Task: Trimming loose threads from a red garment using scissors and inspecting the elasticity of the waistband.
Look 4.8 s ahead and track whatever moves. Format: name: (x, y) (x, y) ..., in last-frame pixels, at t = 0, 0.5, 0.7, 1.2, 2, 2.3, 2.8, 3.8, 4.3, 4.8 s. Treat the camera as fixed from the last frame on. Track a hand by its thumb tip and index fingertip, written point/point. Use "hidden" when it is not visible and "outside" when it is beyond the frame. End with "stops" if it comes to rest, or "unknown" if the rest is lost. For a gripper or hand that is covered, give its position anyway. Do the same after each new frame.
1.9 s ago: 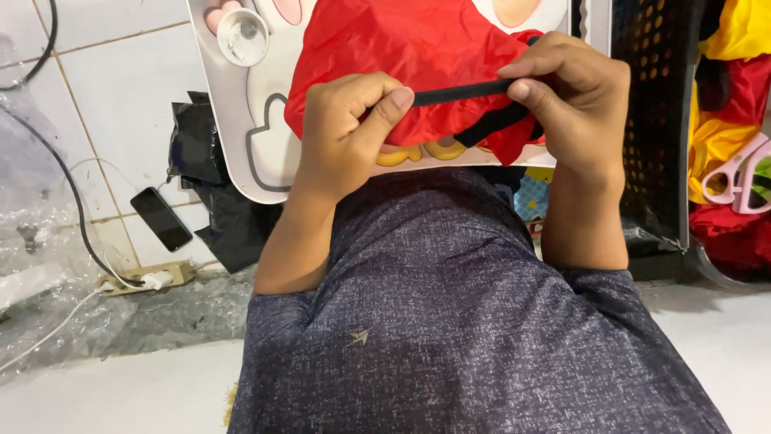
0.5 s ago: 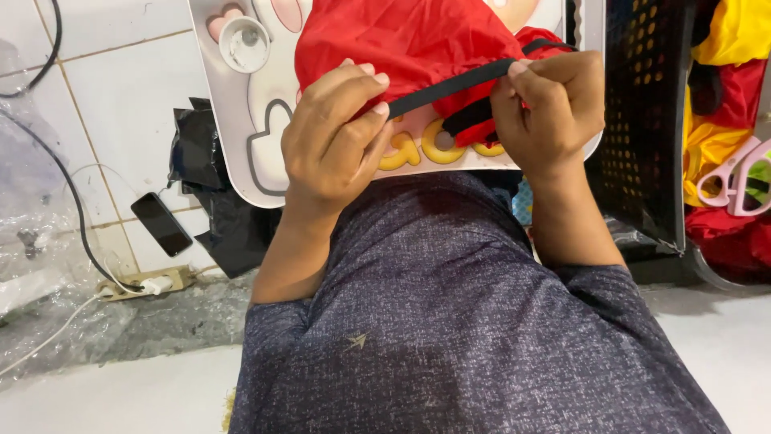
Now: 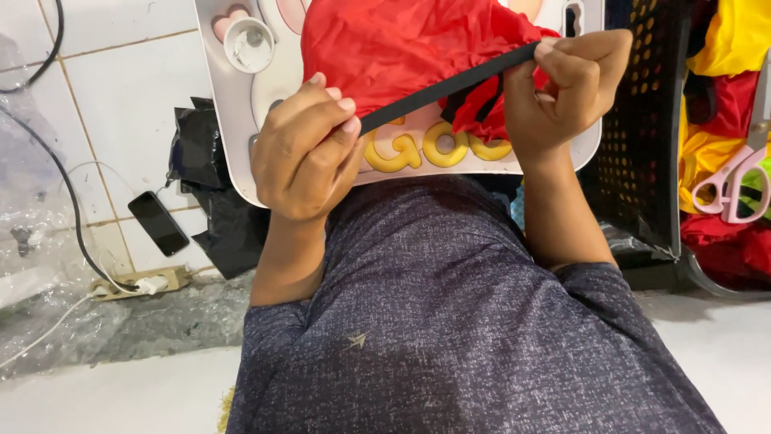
red garment with black elastic band: (412, 53) (379, 49) (378, 50) (375, 52) (387, 61) (387, 62) (390, 62) (404, 59) (403, 64) (416, 47)
left hand: (356, 101)/(352, 133) (336, 112)/(321, 156) (336, 108)/(327, 149) (366, 104)/(351, 141) (375, 130)/(370, 147) (369, 128)/(369, 149) (365, 125)/(367, 146) (372, 92)/(371, 80) (347, 94)/(357, 107) (426, 126)/(437, 115)
right hand: (534, 47)/(542, 58) (498, 42)/(516, 59) (493, 44)/(497, 70) (469, 50)/(475, 57) (488, 88)/(491, 104) (486, 87)/(479, 102) (506, 77)/(496, 95) (502, 70)/(516, 72) (516, 69)/(520, 69) (471, 98)/(468, 93)

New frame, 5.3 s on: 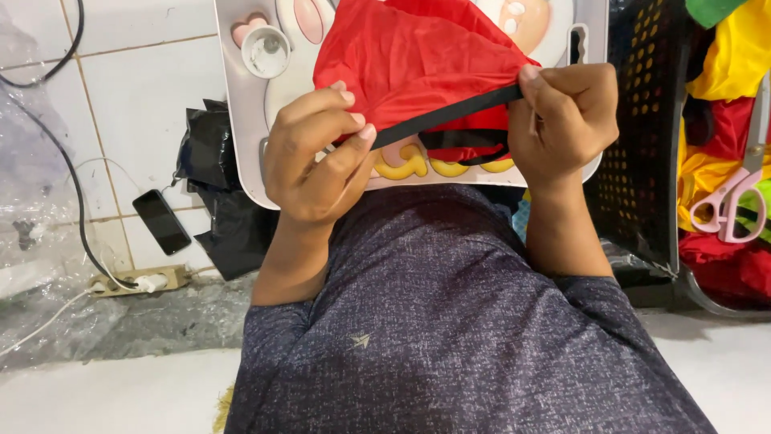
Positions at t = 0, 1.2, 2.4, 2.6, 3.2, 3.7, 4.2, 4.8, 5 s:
red garment with black elastic band: (424, 70) (411, 79) (421, 87) (428, 93) (428, 92) (428, 88) stops
left hand: (372, 111)/(366, 142) (402, 122)/(402, 143) (422, 137)/(421, 125) (423, 134)/(411, 121) (385, 105)/(389, 127) (419, 128)/(414, 114) (407, 97)/(409, 107) (376, 110)/(374, 133) (371, 114)/(372, 139)
right hand: (529, 70)/(526, 79) (455, 112)/(458, 113) (498, 108)/(505, 105) (508, 115)/(504, 112) (508, 103)/(510, 105) (467, 112)/(491, 93) (459, 108)/(485, 89) (533, 88)/(535, 119) (544, 90)/(546, 124)

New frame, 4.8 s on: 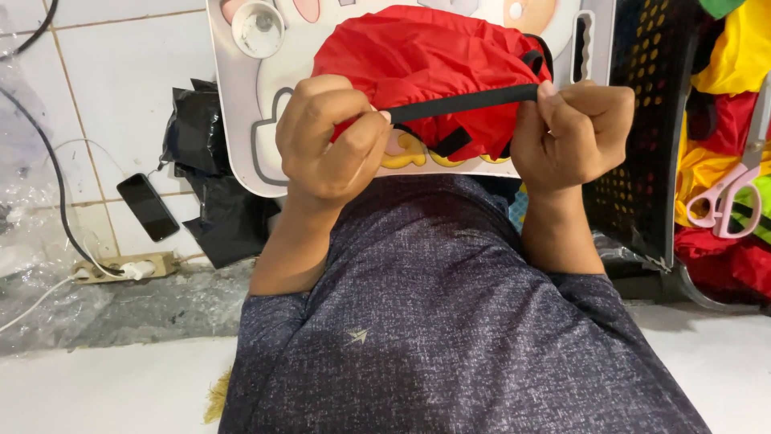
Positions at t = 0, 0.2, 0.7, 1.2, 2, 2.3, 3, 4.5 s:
left hand: (382, 97)/(380, 122) (377, 102)/(378, 128) (381, 107)/(381, 132) (435, 111)/(439, 119) (426, 117)/(415, 142) (418, 118)/(418, 139) (377, 107)/(375, 130) (489, 123)/(481, 109)
right hand: (545, 79)/(546, 111) (555, 81)/(556, 117) (541, 92)/(540, 118) (496, 98)/(499, 104) (517, 109)/(532, 140) (525, 98)/(532, 130) (529, 97)/(541, 126) (491, 104)/(521, 109)

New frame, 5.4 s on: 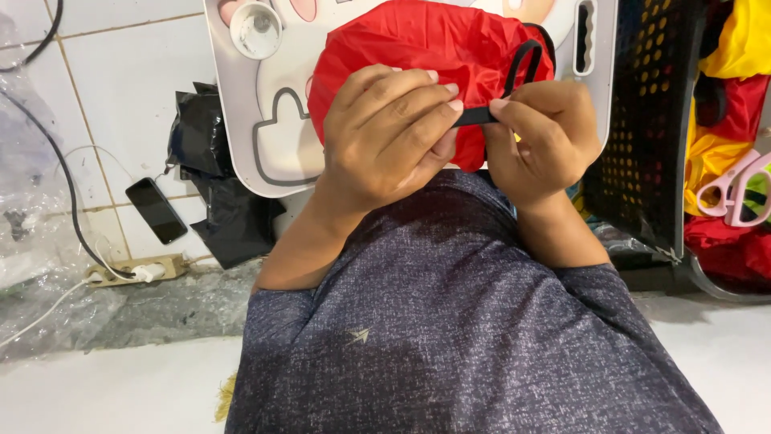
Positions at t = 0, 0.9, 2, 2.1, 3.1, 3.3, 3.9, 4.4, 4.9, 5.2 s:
red garment with black elastic band: (436, 60) (426, 54) (419, 74) (420, 74) (438, 69) (431, 70) stops
left hand: (447, 106)/(456, 105) (351, 60)/(339, 87) (373, 84)/(368, 115) (373, 83)/(366, 112) (385, 77)/(374, 115) (371, 76)/(361, 116) (361, 79)/(355, 120) (371, 91)/(362, 124) (364, 92)/(360, 128) (367, 94)/(362, 131)
right hand: (488, 103)/(501, 104) (566, 28)/(567, 53) (556, 66)/(559, 89) (558, 68)/(560, 94) (532, 85)/(533, 105) (536, 84)/(543, 112) (537, 88)/(549, 121) (538, 87)/(548, 114) (534, 89)/(545, 115) (536, 91)/(540, 117)

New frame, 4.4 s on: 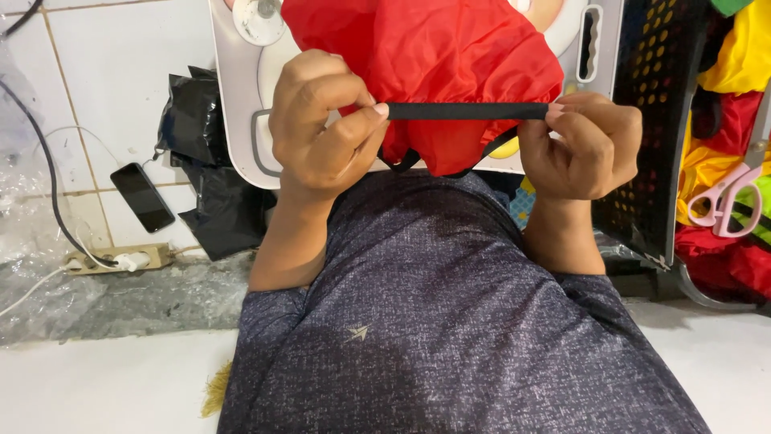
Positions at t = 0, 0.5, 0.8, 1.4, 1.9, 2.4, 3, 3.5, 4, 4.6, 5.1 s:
red garment with black elastic band: (441, 70) (442, 69) (442, 70) (442, 69) (439, 68) (429, 71) (426, 58) (447, 59) (448, 64) (439, 66) (436, 66)
left hand: (384, 84)/(375, 118) (376, 85)/(372, 122) (379, 87)/(374, 125) (396, 88)/(393, 109) (409, 83)/(411, 87) (388, 85)/(388, 103) (396, 67)/(395, 82) (400, 83)/(395, 102) (366, 80)/(363, 102) (361, 88)/(361, 108) (394, 91)/(387, 113)
right hand: (548, 89)/(559, 117) (545, 91)/(556, 117) (547, 93)/(551, 120) (549, 93)/(548, 108) (549, 88)/(555, 88) (550, 83)/(555, 83) (498, 91)/(536, 77) (537, 81)/(534, 105) (566, 81)/(562, 107) (562, 87)/(557, 111) (530, 80)/(526, 99)

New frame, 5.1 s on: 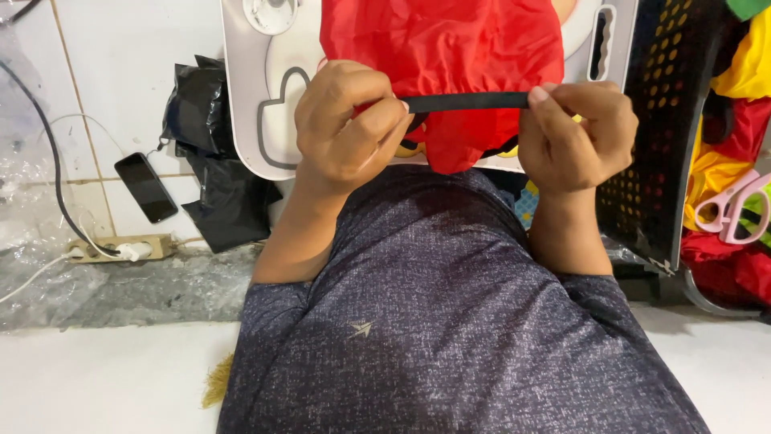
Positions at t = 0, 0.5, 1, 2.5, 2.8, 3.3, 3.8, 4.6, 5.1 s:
left hand: (405, 87)/(398, 108) (416, 76)/(395, 80) (472, 126)/(441, 104) (400, 93)/(394, 121) (403, 96)/(398, 118) (412, 103)/(407, 126) (436, 120)/(432, 134) (447, 111)/(448, 119) (454, 121)/(451, 115)
right hand: (542, 80)/(538, 99) (550, 86)/(552, 99) (518, 87)/(522, 94) (557, 87)/(557, 112) (563, 87)/(558, 108) (560, 79)/(557, 109) (464, 115)/(482, 123) (469, 110)/(481, 116) (483, 110)/(496, 100)

